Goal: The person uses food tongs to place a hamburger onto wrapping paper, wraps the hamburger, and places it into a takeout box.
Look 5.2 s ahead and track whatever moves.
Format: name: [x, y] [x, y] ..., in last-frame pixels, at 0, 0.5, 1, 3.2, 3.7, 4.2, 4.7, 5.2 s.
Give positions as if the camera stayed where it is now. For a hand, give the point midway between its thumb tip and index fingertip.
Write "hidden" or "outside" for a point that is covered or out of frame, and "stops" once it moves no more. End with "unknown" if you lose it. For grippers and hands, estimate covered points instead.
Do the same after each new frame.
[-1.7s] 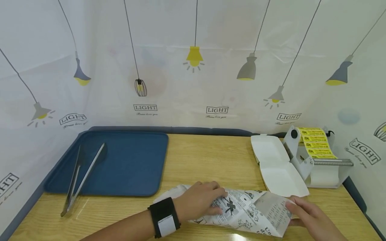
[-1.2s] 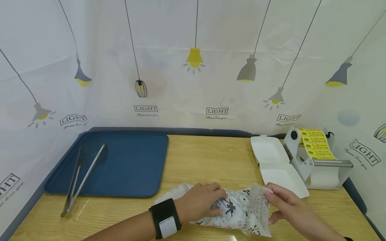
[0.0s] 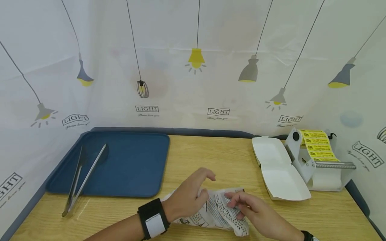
left hand: [216, 185] [219, 206] [223, 204] [223, 203] [223, 203] [222, 205] [221, 204] [219, 192]
right hand: [232, 201] [234, 201] [242, 179] unknown

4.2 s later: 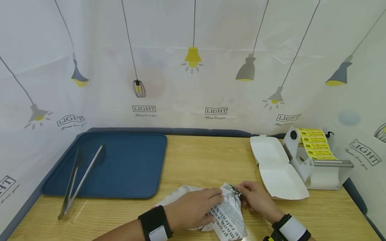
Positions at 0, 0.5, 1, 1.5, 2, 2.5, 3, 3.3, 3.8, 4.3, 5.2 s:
left hand: [220, 205] [219, 204] [217, 192] [205, 206] [182, 190] [171, 197] [169, 203] [170, 201] [192, 197] [218, 190] [225, 202]
right hand: [236, 184] [223, 196] [223, 202] [222, 202] [222, 202] [222, 202] [222, 202] [222, 202] [222, 203] [219, 203] unknown

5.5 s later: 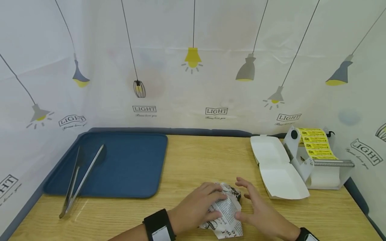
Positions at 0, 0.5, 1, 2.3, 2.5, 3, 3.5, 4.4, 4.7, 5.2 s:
right hand: [231, 192] [238, 203] [238, 205] [225, 202] [224, 202] [237, 193] [325, 166] [331, 171] [334, 170] [335, 175]

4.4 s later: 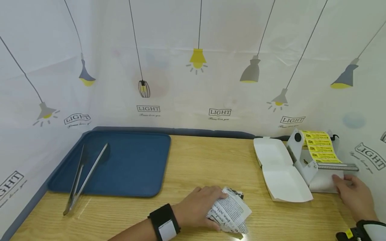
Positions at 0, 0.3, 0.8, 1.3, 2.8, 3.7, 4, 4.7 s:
yellow sticker label: [329, 161] [329, 161] [334, 165] [337, 166] [356, 156] [233, 221] [232, 221] [232, 224]
right hand: [335, 174] [337, 173] [339, 178] [348, 173] [359, 159] [234, 224] [232, 225] [228, 220]

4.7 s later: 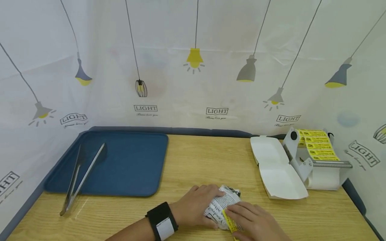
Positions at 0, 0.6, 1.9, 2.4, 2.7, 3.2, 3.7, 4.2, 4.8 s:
hamburger in newsprint wrapping paper: [224, 209] [224, 208] [222, 208] [221, 206] [221, 206] [223, 205] [222, 205] [208, 196] [198, 189]
white clamshell takeout box: [276, 167] [276, 167] [276, 167] [276, 167] [276, 167] [276, 167] [276, 167] [268, 177] [255, 193]
yellow sticker label: [230, 222] [229, 215] [229, 214] [228, 213] [227, 213] [227, 213] [227, 214] [213, 204] [202, 195]
left hand: [222, 205] [222, 204] [219, 203] [219, 200] [217, 200] [219, 199] [219, 198] [206, 191] [196, 185]
right hand: [226, 218] [227, 202] [224, 202] [223, 199] [224, 198] [238, 194] [276, 198] [263, 213] unknown

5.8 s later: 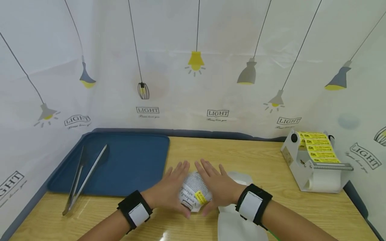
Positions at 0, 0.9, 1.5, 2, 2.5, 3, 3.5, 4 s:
hamburger in newsprint wrapping paper: [195, 191] [193, 191] [229, 209] [240, 234] [237, 232] [238, 232] [236, 232] [229, 230]
white clamshell takeout box: [239, 213] [239, 213] [239, 213] [239, 213] [239, 213] [233, 208] [233, 208] [228, 206]
yellow sticker label: [201, 197] [200, 195] [238, 217] outside outside outside outside [235, 240]
left hand: [191, 185] [194, 187] [225, 202] [239, 226] [233, 226] [230, 227] [229, 227] [224, 221]
right hand: [199, 184] [197, 186] [230, 203] [242, 228] [239, 227] [240, 221] [241, 226] [236, 221]

